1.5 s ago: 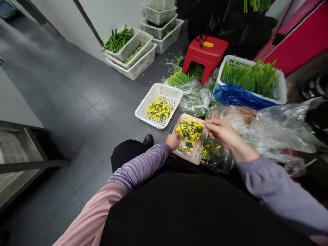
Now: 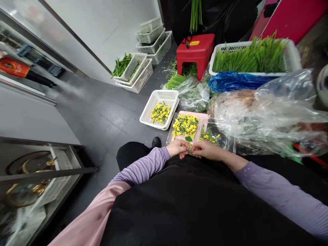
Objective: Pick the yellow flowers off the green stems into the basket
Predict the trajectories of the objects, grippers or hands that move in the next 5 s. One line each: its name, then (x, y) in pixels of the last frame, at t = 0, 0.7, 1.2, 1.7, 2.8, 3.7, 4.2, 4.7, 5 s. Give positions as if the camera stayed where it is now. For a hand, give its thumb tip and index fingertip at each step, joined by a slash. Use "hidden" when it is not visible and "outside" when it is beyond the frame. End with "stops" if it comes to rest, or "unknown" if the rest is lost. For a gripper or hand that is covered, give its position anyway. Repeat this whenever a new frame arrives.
bunch of yellow flowers with green stems: hidden (201, 142) (195, 140) (198, 147) (200, 146) (196, 145) (205, 139) (200, 141) (194, 142)
left hand: (190, 149)/(189, 149) (184, 132)/(184, 133) (189, 140)/(188, 142) (187, 151)/(188, 151) (187, 142)/(189, 143) (188, 148)/(188, 151) (190, 121)/(193, 118) (185, 128)/(185, 126) (190, 134)/(189, 135)
right hand: (193, 152)/(194, 154) (198, 139)/(197, 138) (191, 143)/(190, 140) (196, 151)/(194, 151) (192, 138)/(195, 139) (188, 140)/(193, 142) (202, 133)/(202, 135) (194, 135)/(195, 135) (188, 134)/(191, 135)

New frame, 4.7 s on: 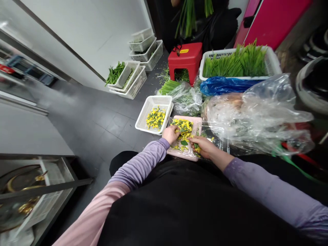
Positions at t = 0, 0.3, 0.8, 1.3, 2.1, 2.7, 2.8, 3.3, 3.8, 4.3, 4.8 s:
bunch of yellow flowers with green stems: (195, 146) (189, 147) (189, 140) (189, 142) (191, 145) (189, 144) (189, 145) (196, 141) (202, 144) (192, 142) (192, 143)
left hand: (180, 133)/(180, 131) (185, 139)/(184, 140) (179, 139)/(179, 137) (181, 143)/(180, 144) (184, 147)/(184, 147) (184, 147)/(185, 145) (184, 147)/(185, 146) (175, 142)/(177, 142) (181, 147)/(180, 144) (184, 144)/(182, 142) (183, 144)/(181, 140)
right hand: (189, 140)/(190, 140) (183, 139)/(186, 140) (184, 141)/(185, 138) (186, 144)/(186, 141) (188, 149)/(188, 145) (186, 150)/(186, 146) (186, 150)/(186, 146) (189, 138)/(191, 137) (195, 132)/(198, 137) (183, 139)/(184, 136) (183, 140)/(186, 138)

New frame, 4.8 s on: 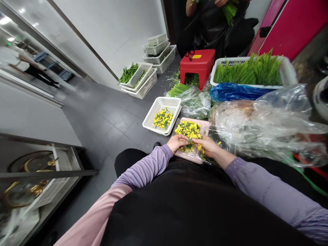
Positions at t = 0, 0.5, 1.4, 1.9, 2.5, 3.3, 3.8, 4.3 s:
bunch of yellow flowers with green stems: (199, 143) (203, 141) (207, 144) (208, 141) (199, 145) (201, 142) (204, 144) (199, 144)
left hand: (190, 144)/(188, 140) (191, 142)/(192, 140) (187, 144)/(184, 144) (192, 136)/(187, 133) (191, 141)/(189, 143) (190, 136)/(189, 137) (191, 144)/(191, 143) (199, 147)/(195, 148)
right hand: (191, 139)/(193, 138) (195, 134)/(198, 133) (201, 139)/(201, 137) (201, 133)/(204, 135) (192, 139)/(193, 138) (196, 141)/(194, 139) (197, 146)/(193, 142) (194, 153)/(191, 141)

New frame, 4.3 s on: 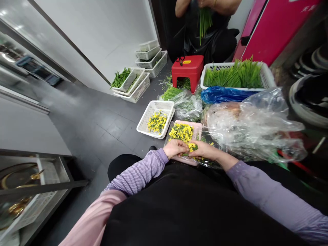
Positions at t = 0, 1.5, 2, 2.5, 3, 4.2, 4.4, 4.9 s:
bunch of yellow flowers with green stems: (193, 147) (197, 144) (199, 150) (205, 143) (201, 146) (197, 145) (196, 145) (209, 137)
left hand: (193, 150)/(189, 151) (188, 140)/(189, 139) (188, 153)/(188, 154) (190, 135)/(186, 133) (179, 138)/(178, 141) (183, 149)/(184, 148) (187, 145)/(188, 148) (179, 143)/(181, 142)
right hand: (189, 156)/(186, 144) (189, 143)/(190, 142) (191, 148)/(193, 147) (201, 139)/(203, 138) (194, 142)/(195, 141) unknown

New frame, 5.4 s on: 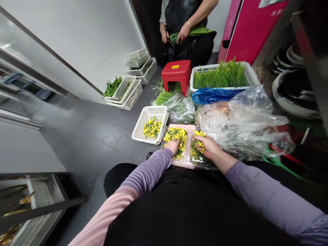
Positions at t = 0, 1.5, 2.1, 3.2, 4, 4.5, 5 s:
bunch of yellow flowers with green stems: (199, 141) (188, 145) (192, 145) (190, 150) (190, 148) (200, 139) (192, 155)
left hand: (179, 144)/(179, 144) (182, 137)/(180, 142) (186, 149)/(185, 148) (178, 152)/(181, 153) (185, 149)/(180, 155) (183, 147)/(183, 146) (180, 144)/(180, 143)
right hand: (193, 137)/(194, 137) (182, 147)/(181, 147) (188, 142)/(187, 143) (183, 146)/(185, 149) (184, 146)/(185, 141) (198, 135)/(197, 135) (185, 156)/(187, 151)

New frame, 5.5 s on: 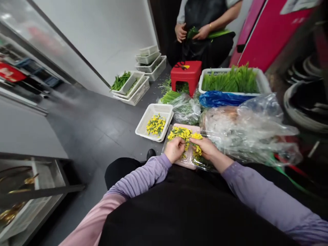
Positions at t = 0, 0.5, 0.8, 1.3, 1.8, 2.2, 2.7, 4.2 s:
left hand: (183, 145)/(185, 144) (184, 147)/(182, 145) (186, 146)/(181, 147) (181, 148)/(179, 150) (182, 150)/(182, 145) (189, 146)/(186, 146) (181, 148)/(182, 147) (176, 149)/(175, 148)
right hand: (189, 139)/(190, 138) (195, 136)/(196, 138) (197, 137)/(196, 136) (188, 146)/(191, 145) (187, 142)/(188, 140) (188, 143)/(188, 142) (194, 141)/(194, 139) (189, 145)/(190, 143)

